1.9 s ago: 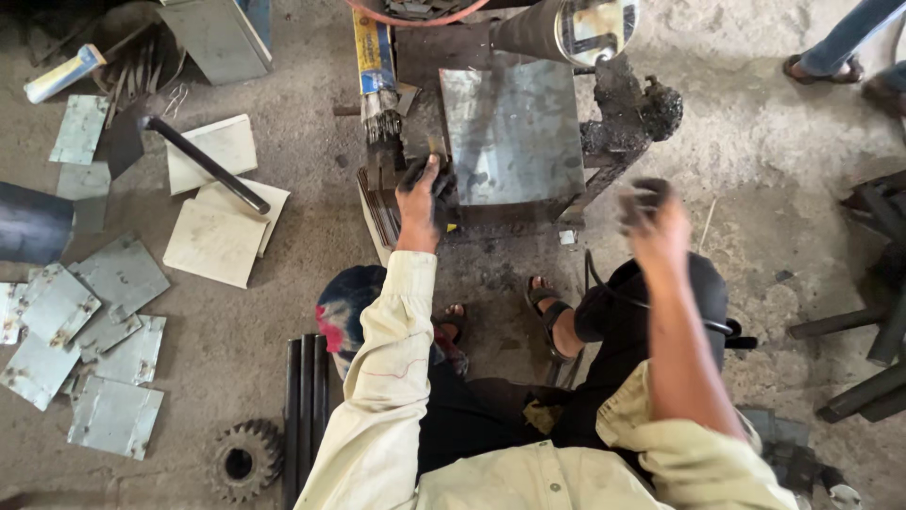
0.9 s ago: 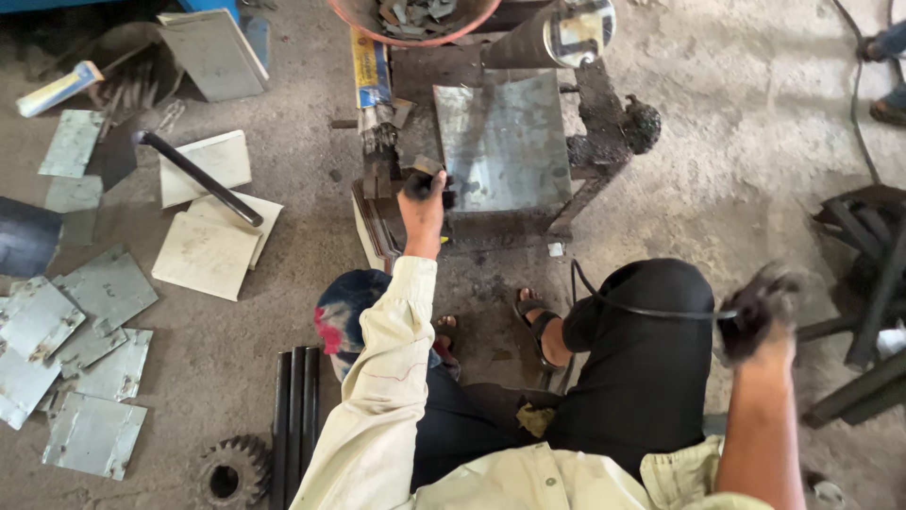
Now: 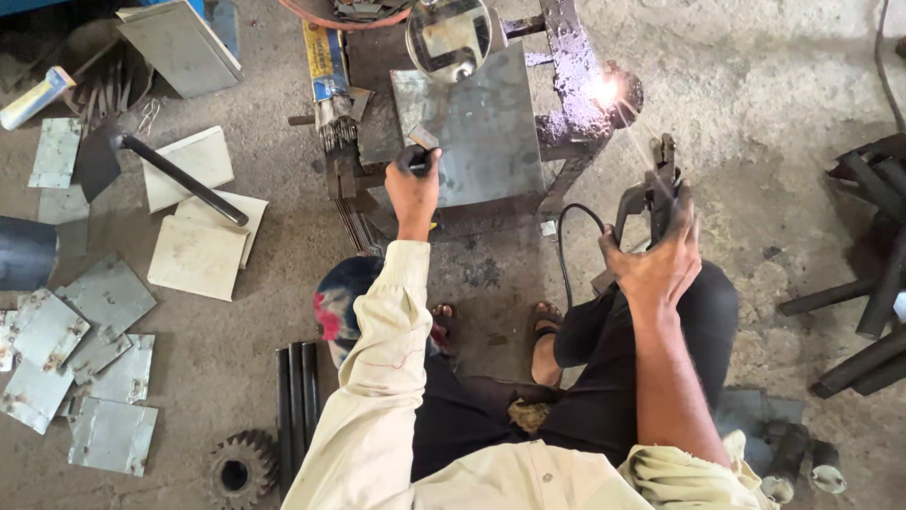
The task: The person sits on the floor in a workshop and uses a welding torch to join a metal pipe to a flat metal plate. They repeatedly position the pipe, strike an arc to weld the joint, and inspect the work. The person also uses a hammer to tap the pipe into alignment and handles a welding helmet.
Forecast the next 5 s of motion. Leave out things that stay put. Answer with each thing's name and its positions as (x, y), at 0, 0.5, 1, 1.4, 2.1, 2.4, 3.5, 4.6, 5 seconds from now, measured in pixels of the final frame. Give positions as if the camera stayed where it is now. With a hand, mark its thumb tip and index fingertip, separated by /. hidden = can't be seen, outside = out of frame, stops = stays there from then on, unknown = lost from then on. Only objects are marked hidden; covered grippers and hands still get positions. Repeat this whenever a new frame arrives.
welding electrode holder with rod: (662, 191) (722, 186) (648, 159) (636, 163) (615, 163) (622, 162) (619, 157) (580, 149) (573, 141)
steel pipe joined to curved plate (hoe): (467, 113) (464, 119) (472, 121) (491, 94) (493, 94) (492, 93) (497, 94) (480, 120) (404, 110)
small metal tab: (423, 137) (440, 119) (441, 100) (441, 86) (447, 79) (446, 71) (447, 68) hidden hidden
left hand: (438, 152)/(426, 153) (447, 138)/(434, 138) (462, 115)/(450, 110) (464, 108)/(457, 108) (464, 100)/(460, 104) (461, 97)/(458, 101) (467, 93)/(460, 98) (461, 97)/(454, 95) (461, 96)/(448, 103)
right hand: (606, 232)/(668, 191) (650, 197)/(738, 177) (623, 162)/(643, 151) (631, 154)/(632, 160) (621, 150)/(616, 158) (626, 150)/(622, 156) (623, 148)/(621, 154) (523, 185)/(591, 150) (514, 178)/(570, 142)

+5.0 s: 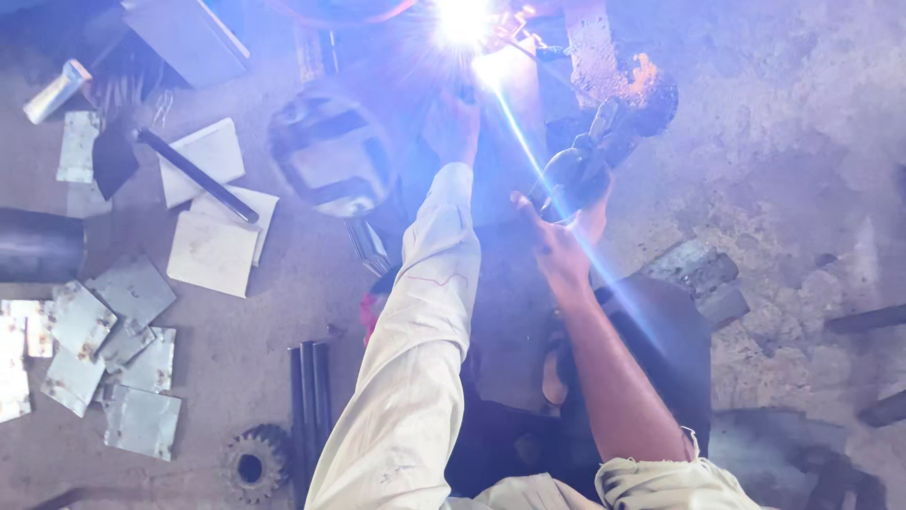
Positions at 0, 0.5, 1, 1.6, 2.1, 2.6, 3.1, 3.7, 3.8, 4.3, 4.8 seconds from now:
welding electrode holder with rod: (583, 163) (614, 197) (601, 202) (602, 193) (602, 192) (608, 191) (635, 204) stops
steel pipe joined to curved plate (hoe): (411, 106) (411, 81) (415, 78) (407, 83) (403, 83) (402, 84) (411, 76) (429, 77) (437, 76) (457, 78) (440, 62)
right hand: (518, 198)/(584, 157) (559, 214)/(614, 191) (559, 213)/(602, 194) (558, 209)/(596, 191) (562, 204)/(590, 189) (574, 200)/(584, 197) (606, 210)/(632, 190) (600, 210)/(617, 202) (600, 213)/(617, 203) (601, 214)/(620, 199) (613, 215)/(618, 203)

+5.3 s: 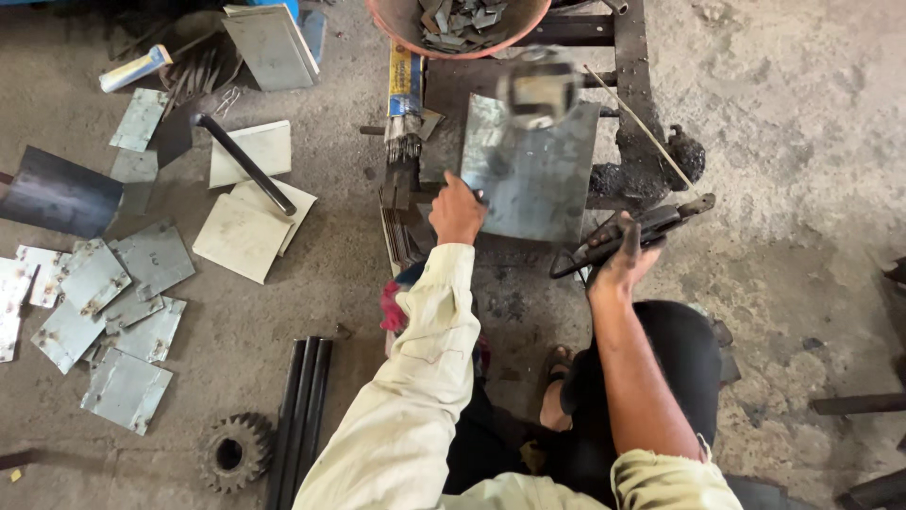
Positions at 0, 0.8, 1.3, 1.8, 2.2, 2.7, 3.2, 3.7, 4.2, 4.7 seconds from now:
welding electrode holder with rod: (648, 227) (646, 233) (648, 201) (656, 195) (637, 223) (634, 231) (633, 234) (649, 224) (655, 203) (657, 200)
steel pipe joined to curved plate (hoe): (529, 142) (519, 142) (519, 140) (521, 138) (537, 132) (549, 135) (520, 128) (516, 147) stops
left hand: (483, 190)/(455, 176) (474, 194)/(449, 187) (469, 193)/(451, 188) (473, 188)/(438, 167) (535, 153)/(500, 119) (549, 146)/(513, 119) (541, 147)/(503, 122) (462, 215)/(447, 205) (466, 209)/(450, 197) (466, 210)/(453, 198)
right hand: (624, 219)/(641, 216) (595, 246)/(652, 230) (589, 222)/(661, 194) (601, 215)/(678, 192) (613, 230)/(635, 213) (622, 230)/(630, 219) (622, 230)/(621, 222) (609, 234)/(652, 223) (603, 222)/(672, 189) (617, 219)/(660, 188)

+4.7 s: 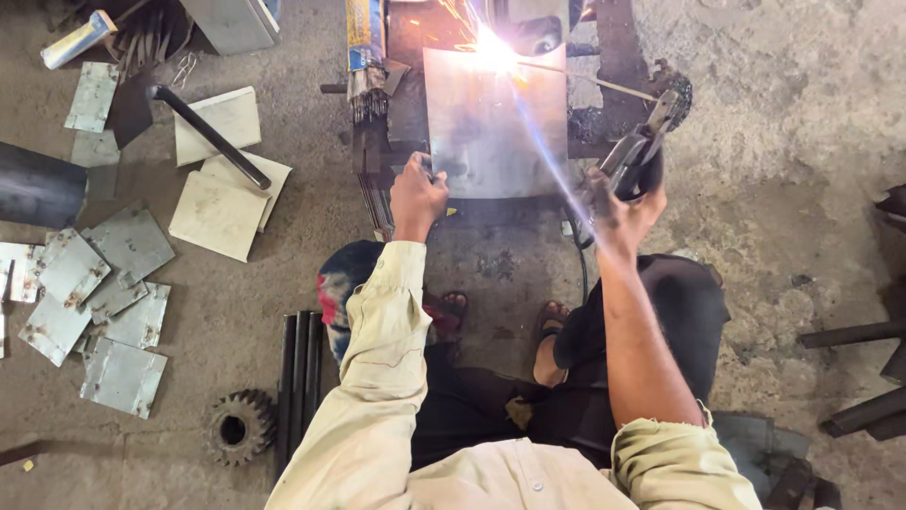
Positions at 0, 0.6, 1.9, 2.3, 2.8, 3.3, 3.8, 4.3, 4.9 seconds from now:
welding electrode holder with rod: (637, 149) (651, 144) (641, 153) (636, 151) (626, 148) (614, 149) (651, 155) (632, 151) (616, 159)
right hand: (596, 172)/(640, 135) (611, 164)/(633, 139) (597, 181)/(651, 141) (593, 184)/(645, 144) (571, 181)/(615, 144) (560, 178)/(614, 138) (594, 175)/(677, 151) (592, 169)/(651, 146) (587, 167)/(632, 154)

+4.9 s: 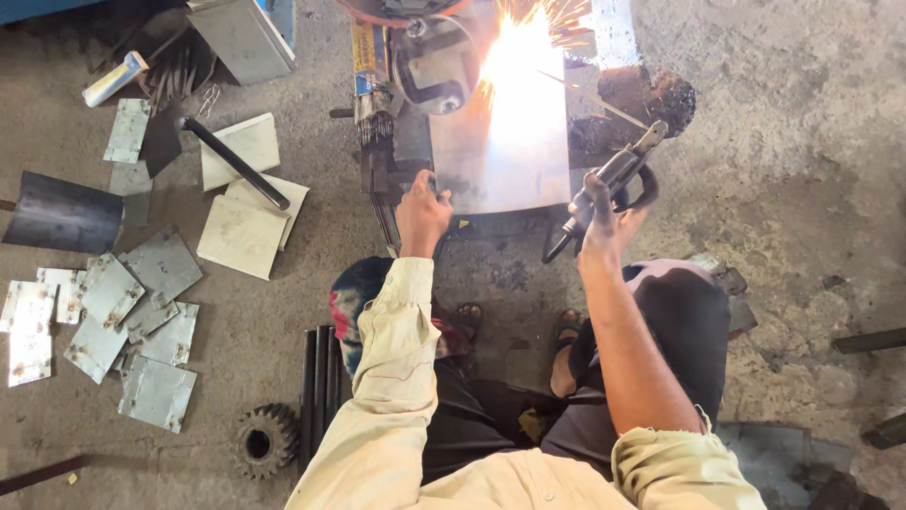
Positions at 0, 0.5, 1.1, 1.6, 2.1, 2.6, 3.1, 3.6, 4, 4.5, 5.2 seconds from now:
welding electrode holder with rod: (616, 170) (618, 169) (616, 172) (766, 281) (712, 325) (642, 355) stops
steel pipe joined to curved plate (hoe): (493, 113) (493, 114) (492, 113) (495, 110) (488, 53) (703, 95) (888, 426) outside (738, 423) (652, 452) (654, 488)
left hand: (448, 193)/(432, 177) (448, 192)/(431, 176) (447, 191)/(432, 178) (443, 128)/(416, 107) outside (670, 297)/(702, 264) (724, 381)/(802, 317) (492, 218)/(483, 179) (465, 210)/(450, 181) (477, 203)/(460, 174) (468, 212)/(462, 186)
right hand: (589, 179)/(636, 163) (589, 179)/(629, 163) (595, 178)/(634, 165) (825, 288)/(777, 259) (749, 349)/(722, 338) (721, 423)/(679, 371) outside/(754, 508) outside (715, 469)/(705, 440) (640, 473)/(636, 462) outside

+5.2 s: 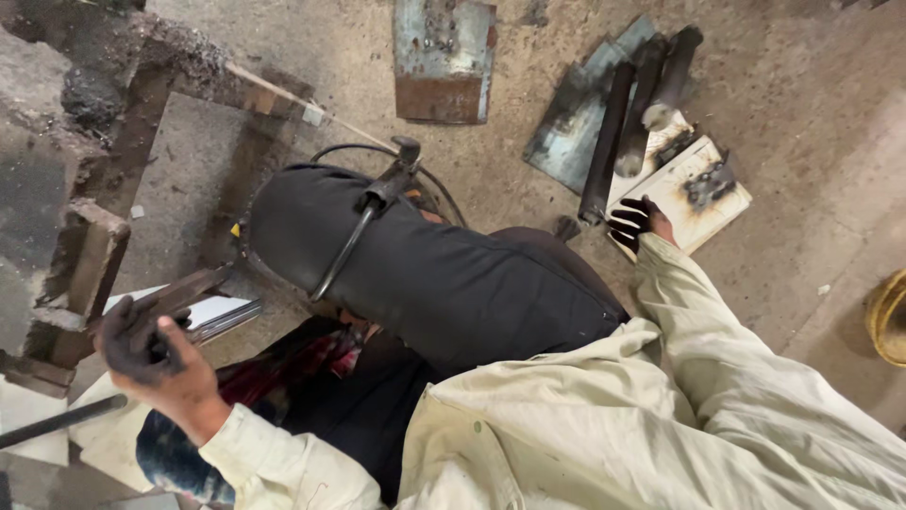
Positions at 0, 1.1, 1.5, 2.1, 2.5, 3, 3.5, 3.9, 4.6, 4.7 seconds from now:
steel pipe joined to curved plate (hoe): (602, 135) (614, 90) (650, 63) (645, 39) stops
rusty curved hoe blade: (443, 61) (443, 61) (443, 61) (443, 61) (435, 70) (401, 68) (505, 126) (561, 43) (464, 128) (497, 93)
left hand: (165, 315)/(128, 308) (177, 314)/(154, 303) (189, 323)/(167, 308) (176, 388)/(156, 376) (185, 402)/(164, 388) (193, 378)/(173, 359) (197, 379)/(186, 369) (213, 387)/(198, 379) (205, 407)/(190, 401) (210, 403)/(191, 395)
right hand: (645, 191)/(618, 198) (641, 89)/(618, 88) (598, 107)/(581, 108) (487, 129)/(491, 126) (471, 122)/(506, 109) (429, 121)/(441, 110) (549, 141)/(559, 130) (582, 69)/(588, 49) (521, 150)/(520, 133) (549, 112)/(553, 89)

